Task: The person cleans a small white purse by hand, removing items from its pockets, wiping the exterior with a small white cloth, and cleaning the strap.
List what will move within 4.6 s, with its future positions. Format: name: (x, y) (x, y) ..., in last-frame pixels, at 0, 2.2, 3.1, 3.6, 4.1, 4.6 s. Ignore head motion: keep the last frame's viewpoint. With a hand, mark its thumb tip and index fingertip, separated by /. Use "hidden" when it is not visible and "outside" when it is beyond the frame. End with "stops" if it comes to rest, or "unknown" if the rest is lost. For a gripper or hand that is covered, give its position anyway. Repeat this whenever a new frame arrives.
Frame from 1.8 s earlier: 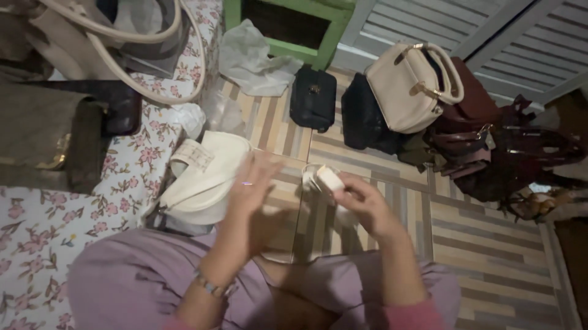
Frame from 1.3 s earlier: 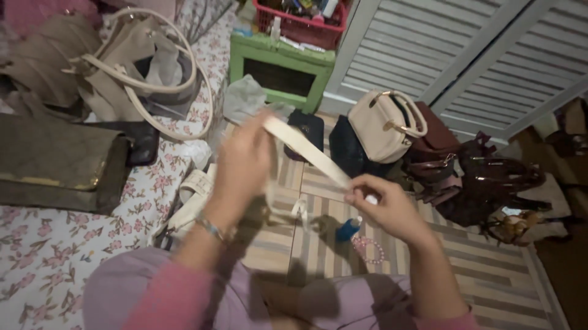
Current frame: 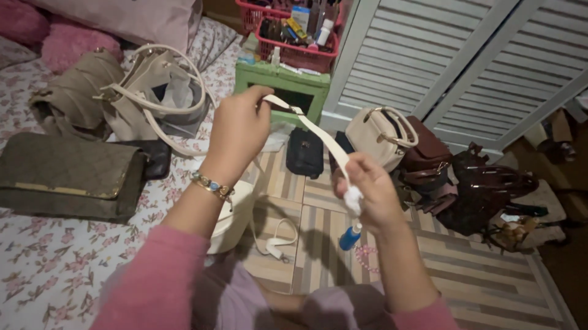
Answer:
small white purse: (230, 218) (283, 231) (293, 233) (297, 237) (299, 238) (302, 244)
long white purse strap: (308, 124) (270, 198) stops
left hand: (263, 106)/(274, 94) (290, 278)/(294, 266) (300, 275)/(296, 248) (293, 262)/(289, 246) (300, 268)/(297, 250) (280, 241)/(274, 244)
right hand: (348, 163)/(340, 164) (289, 252)/(284, 245) (301, 243)/(313, 223) (310, 251)/(301, 239) (293, 231)/(293, 236) (299, 236)/(301, 238)

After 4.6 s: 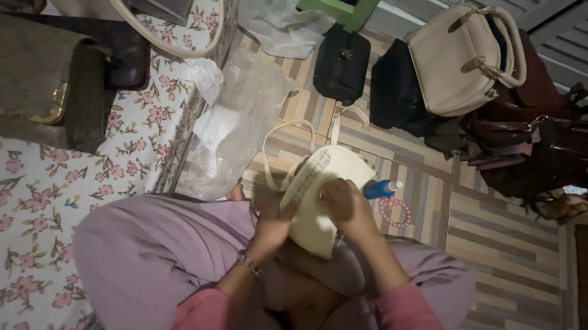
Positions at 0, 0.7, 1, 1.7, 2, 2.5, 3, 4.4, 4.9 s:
small white purse: (324, 197) (318, 196) (313, 194) (308, 186) (289, 190) (296, 196) (308, 204) (313, 233) (303, 218)
small white wiping cloth: hidden (371, 164) (343, 164) (372, 152) (266, 206) hidden hidden (371, 209) (315, 240)
left hand: (300, 198)/(290, 196) (307, 223)/(278, 185) (299, 229)/(274, 184) (282, 207)/(273, 184) (269, 203)/(272, 195) (282, 199)/(277, 199) (298, 220)/(289, 233) (298, 243)/(306, 213) (284, 217)/(286, 208)
right hand: (325, 197)/(327, 198) (361, 175)/(374, 161) (339, 174)/(343, 167) (365, 167)/(373, 151) (276, 207)/(267, 199) (295, 212)/(289, 206) (314, 185)/(308, 196) (352, 202)/(348, 195) (313, 221)/(310, 222)

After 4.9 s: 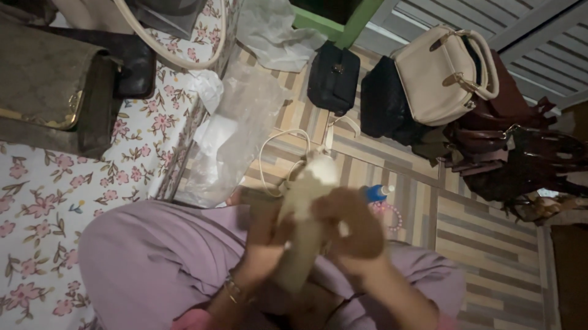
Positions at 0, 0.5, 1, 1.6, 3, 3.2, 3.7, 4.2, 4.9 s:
small white purse: (306, 218) (274, 198) (267, 198) (259, 211) (288, 220) (284, 207) (281, 182) (286, 182) (292, 191)
small white wiping cloth: (318, 239) (279, 263) (332, 254) (359, 247) (336, 229) hidden hidden hidden hidden
left hand: (289, 217)/(289, 209) (250, 205)/(252, 199) (225, 196)/(231, 181) (229, 201)/(248, 187) (239, 195)/(272, 193) (246, 195)/(261, 191) (260, 183)/(248, 173) (297, 202)/(250, 169) (282, 171)/(283, 146)
right hand: (317, 219)/(315, 219) (288, 278)/(282, 269) (341, 254)/(346, 246) (373, 252)/(382, 239) (322, 248)/(322, 219) (305, 240)/(314, 205) (283, 202)/(299, 195) (294, 198)/(310, 181) (289, 200)/(300, 189)

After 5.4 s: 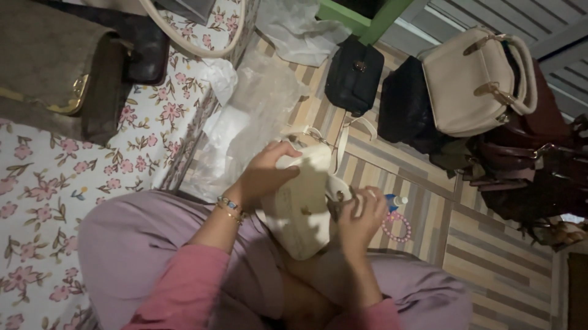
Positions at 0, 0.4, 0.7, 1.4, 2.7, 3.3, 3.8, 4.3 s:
small white purse: (301, 202) (298, 204) (294, 203) (296, 205) (297, 200) (312, 189) (312, 198) (307, 198)
small white wiping cloth: (360, 204) (331, 166) (304, 176) (326, 181) (316, 172) (347, 227) (362, 178) (360, 185)
left hand: (302, 172)/(300, 158) (311, 172)/(305, 162) (303, 170)/(300, 163) (308, 168)/(303, 160) (309, 168)/(301, 159) (322, 181)/(308, 151) (342, 219)/(329, 171) (343, 227)/(331, 178)
right hand: (351, 203)/(357, 194) (334, 175)/(338, 166) (318, 170)/(315, 169) (324, 167)/(327, 167) (316, 185)/(315, 179) (339, 226)/(339, 219) (368, 177)/(371, 186) (359, 191)/(358, 195)

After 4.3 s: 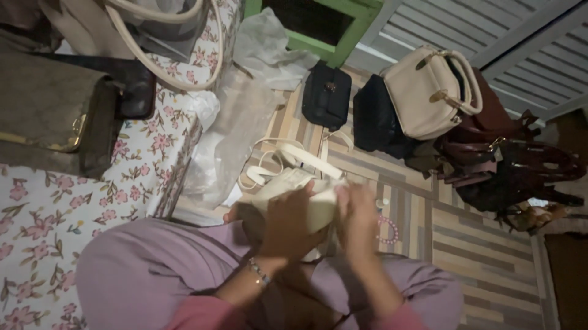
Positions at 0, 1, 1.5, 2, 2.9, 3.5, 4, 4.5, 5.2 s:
small white purse: (294, 202) (314, 193) (303, 195) (301, 188) (300, 204) (292, 202) (299, 204) (300, 207) (288, 207)
small white wiping cloth: (340, 184) (300, 199) (341, 187) (291, 191) (325, 175) hidden hidden (287, 257) (325, 225)
left hand: (329, 224)/(313, 180) (307, 218)/(301, 195) (308, 200)/(281, 178) (282, 189)/(274, 183) (298, 183)/(283, 186) (270, 193)/(267, 184) (274, 157)/(264, 156) (264, 205)/(265, 212) (260, 204)/(260, 206)
right hand: (339, 189)/(339, 193) (294, 208)/(294, 221) (341, 190)/(340, 186) (286, 201)/(290, 204) (318, 168)/(317, 169) (314, 192)/(317, 187) (330, 219)/(320, 205) (287, 247)/(286, 242) (298, 189)/(294, 187)

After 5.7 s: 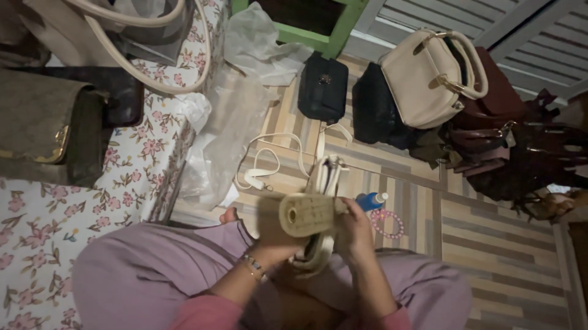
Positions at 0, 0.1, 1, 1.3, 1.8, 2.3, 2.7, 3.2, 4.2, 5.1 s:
small white purse: (314, 215) (315, 217) (302, 215) (299, 214) (287, 206) (296, 216) (304, 219) (297, 213) (304, 203) (305, 236)
long white purse strap: (269, 160) (269, 160) (269, 160) (269, 160) (269, 160) (269, 160) (269, 160) (269, 160) (283, 145) (277, 176)
left hand: (275, 216)/(273, 216) (279, 217)/(277, 217) (292, 225)/(295, 205) (291, 227)/(295, 210) (291, 232)/(306, 233) (307, 253)/(312, 239) (314, 261)/(292, 233) (314, 247)/(308, 238) (303, 244)/(291, 239) (288, 233)/(285, 194)
right hand: (334, 211)/(331, 196) (343, 213)/(340, 203) (329, 228)/(354, 188) (331, 176)/(346, 167) (299, 224)/(298, 209) (322, 218)/(317, 207) (324, 241)/(325, 238) (317, 210)/(321, 221) (269, 159)/(282, 155) (272, 211)/(264, 194)

